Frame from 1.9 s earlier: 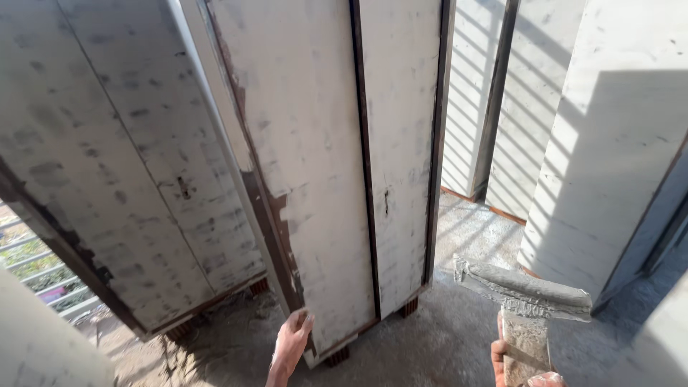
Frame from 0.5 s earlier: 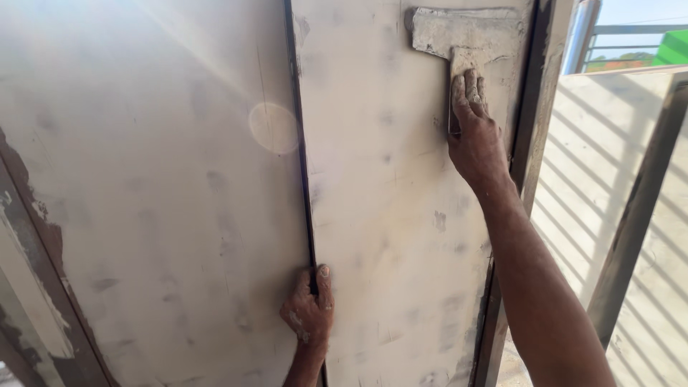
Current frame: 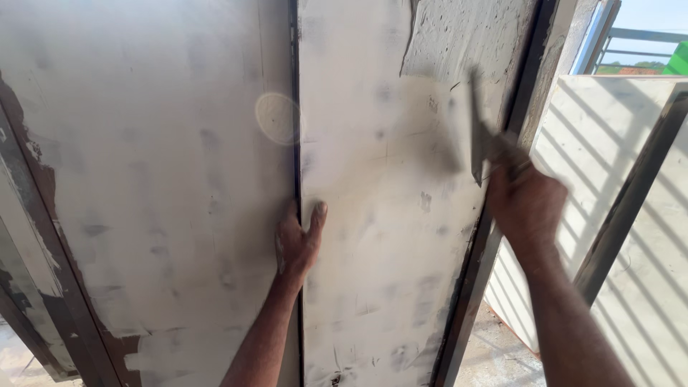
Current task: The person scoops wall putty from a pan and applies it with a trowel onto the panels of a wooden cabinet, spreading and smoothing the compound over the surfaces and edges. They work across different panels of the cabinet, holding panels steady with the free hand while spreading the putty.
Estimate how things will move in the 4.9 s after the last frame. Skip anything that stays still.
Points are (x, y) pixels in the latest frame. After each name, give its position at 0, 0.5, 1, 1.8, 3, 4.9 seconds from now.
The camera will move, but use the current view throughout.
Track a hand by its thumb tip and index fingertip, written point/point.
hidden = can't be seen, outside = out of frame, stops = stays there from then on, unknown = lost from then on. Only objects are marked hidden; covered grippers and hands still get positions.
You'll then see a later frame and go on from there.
T-shaped metal putty trowel: (486, 134) (527, 70) (555, 57) (368, 18) (565, 157) hidden
narrow cabinet door with keyhole: (389, 226) (401, 227) (419, 231) (392, 242) (473, 251) (443, 295)
left hand: (324, 206)/(311, 212) (331, 197)/(321, 210) (347, 205)/(335, 217) (355, 212)/(345, 218) (356, 193)/(343, 188) (377, 206)/(364, 172)
right hand: (502, 158)/(503, 138) (567, 59)/(557, 68) (570, 51)/(562, 55) (356, 46)/(380, 11) (601, 161)/(595, 157) unknown

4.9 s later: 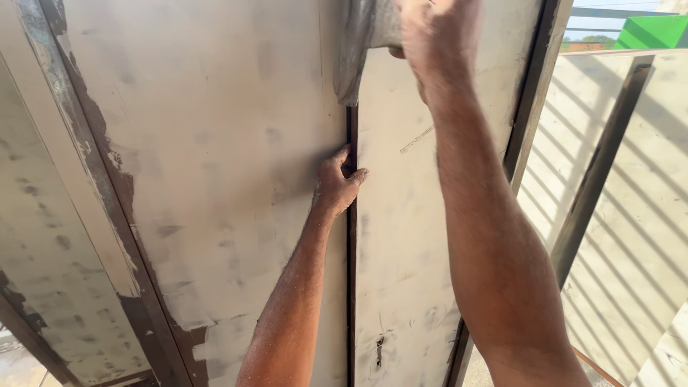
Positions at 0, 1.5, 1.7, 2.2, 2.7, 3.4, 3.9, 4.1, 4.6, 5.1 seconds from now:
T-shaped metal putty trowel: hidden (479, 165) (549, 115) (441, 102) (361, 154) (566, 147) (523, 103) (464, 113) (388, 206) (455, 283)
narrow cabinet door with keyhole: (425, 210) (428, 239) (434, 241) (426, 244) (434, 248) (430, 252) (439, 251) (446, 254) (460, 261) (469, 267)
left hand: (367, 172)/(353, 147) (363, 219)/(356, 211) (368, 227)/(361, 220) (374, 233)/(359, 220) (366, 239)/(356, 224) (361, 247)/(356, 229) (369, 245)/(360, 226) (372, 247)/(364, 230) (354, 267)/(366, 284) (467, 327)/(457, 350)

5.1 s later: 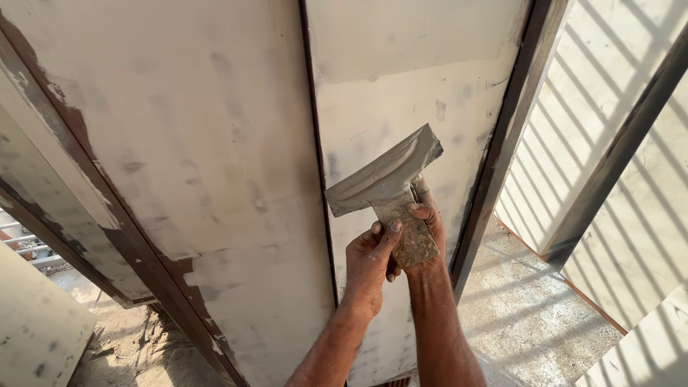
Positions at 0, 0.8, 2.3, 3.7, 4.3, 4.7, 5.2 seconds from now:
T-shaped metal putty trowel: (390, 188) (349, 179) (415, 117) (515, 97) (442, 90) (342, 111) (317, 185)
narrow cabinet door with keyhole: (409, 177) (409, 177) (404, 174) (406, 187) (405, 191) stops
left hand: (395, 224)/(389, 244) (338, 227)/(349, 234) (331, 183)/(327, 181) (324, 189)/(321, 177) (330, 194)/(326, 178) (335, 203)/(335, 182) (301, 242)/(323, 249)
right hand: (412, 212)/(404, 171) (381, 123)/(420, 84) (386, 172)/(399, 124) (503, 99)/(515, 63) (424, 107)/(443, 77) (309, 140)/(343, 103) (327, 224)/(328, 163)

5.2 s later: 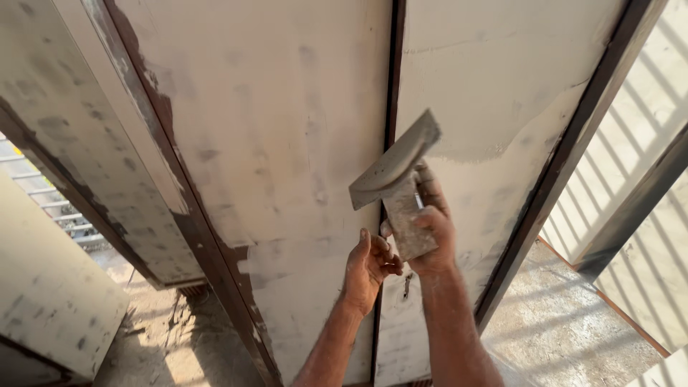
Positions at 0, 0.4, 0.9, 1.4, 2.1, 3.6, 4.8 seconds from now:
T-shaped metal putty trowel: (400, 177) (427, 207) (443, 205) (432, 212) (408, 208) (481, 227) (599, 87)
left hand: (369, 232)/(387, 241) (432, 248)/(441, 248) (422, 252)/(439, 260) (425, 254)/(436, 248) (393, 256)/(411, 265) (472, 258)/(481, 269) (388, 219)/(371, 208)
right hand: (411, 215)/(409, 156) (468, 221)/(483, 185) (477, 219)/(450, 196) (439, 245)/(429, 214) (486, 189)/(501, 156) (490, 273)/(474, 239) (589, 77)/(587, 77)

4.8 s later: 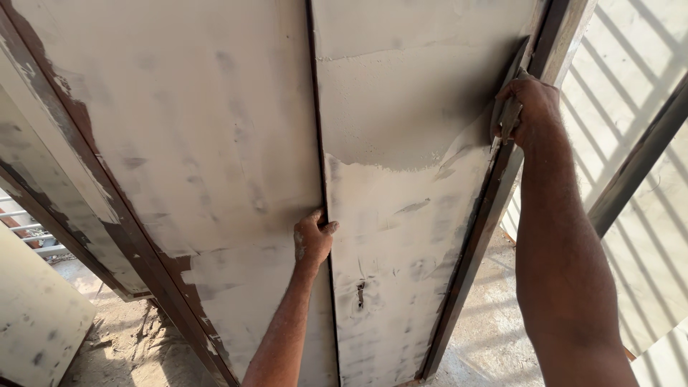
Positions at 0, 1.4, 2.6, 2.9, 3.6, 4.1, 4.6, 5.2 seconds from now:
T-shaped metal putty trowel: (511, 97) (493, 160) (352, 175) (321, 181) (414, 264) (510, 154) (495, 142) (375, 169)
narrow cabinet door with keyhole: (403, 193) (402, 207) (412, 218) (409, 219) (401, 208) stops
left hand: (336, 224)/(322, 212) (336, 227)/(329, 220) (325, 251)/(332, 226) (321, 273)/(329, 256) (294, 209)/(301, 190) (304, 110)/(305, 111) (301, 93)/(314, 102) (291, 80)/(327, 119)
right hand: (501, 87)/(501, 87) (484, 162)/(479, 146) (320, 177)/(353, 169) (280, 181)/(320, 169) (433, 260)/(430, 245) (497, 166)/(510, 131) (487, 149)/(482, 137) (369, 185)/(367, 161)

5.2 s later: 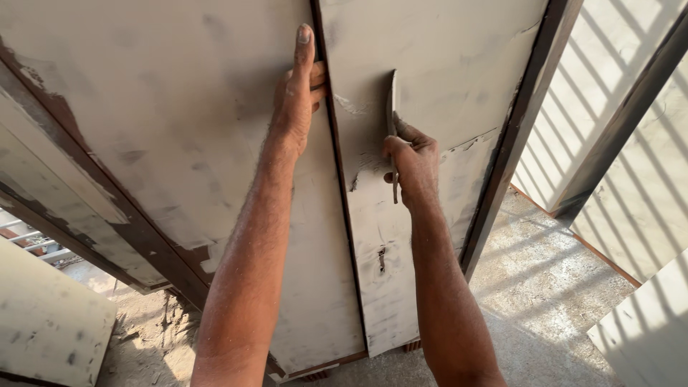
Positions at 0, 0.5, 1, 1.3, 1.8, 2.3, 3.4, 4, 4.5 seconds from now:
T-shaped metal putty trowel: (393, 129) (343, 200) (453, 168) (437, 201) (483, 178) (420, 187) (488, 195) (472, 162) (367, 199)
narrow cabinet door with keyhole: (425, 167) (417, 181) (419, 176) (423, 180) (419, 189) (413, 190) (415, 191) (416, 188) (420, 199)
left hand: (302, 37)/(337, 80) (273, 39)/(325, 64) (297, 67)/(326, 67) (297, 73)/(326, 74) (299, 84)/(338, 77) (305, 89)/(323, 93) (304, 135)/(325, 130) (313, 133)/(316, 139) (310, 126)/(330, 134)
right hand: (389, 147)/(383, 121) (352, 218)/(344, 178) (437, 189)/(431, 159) (422, 220)/(432, 188) (473, 186)/(482, 168) (401, 197)/(415, 185) (472, 204)/(490, 183) (464, 177)/(467, 159) (362, 218)/(368, 198)

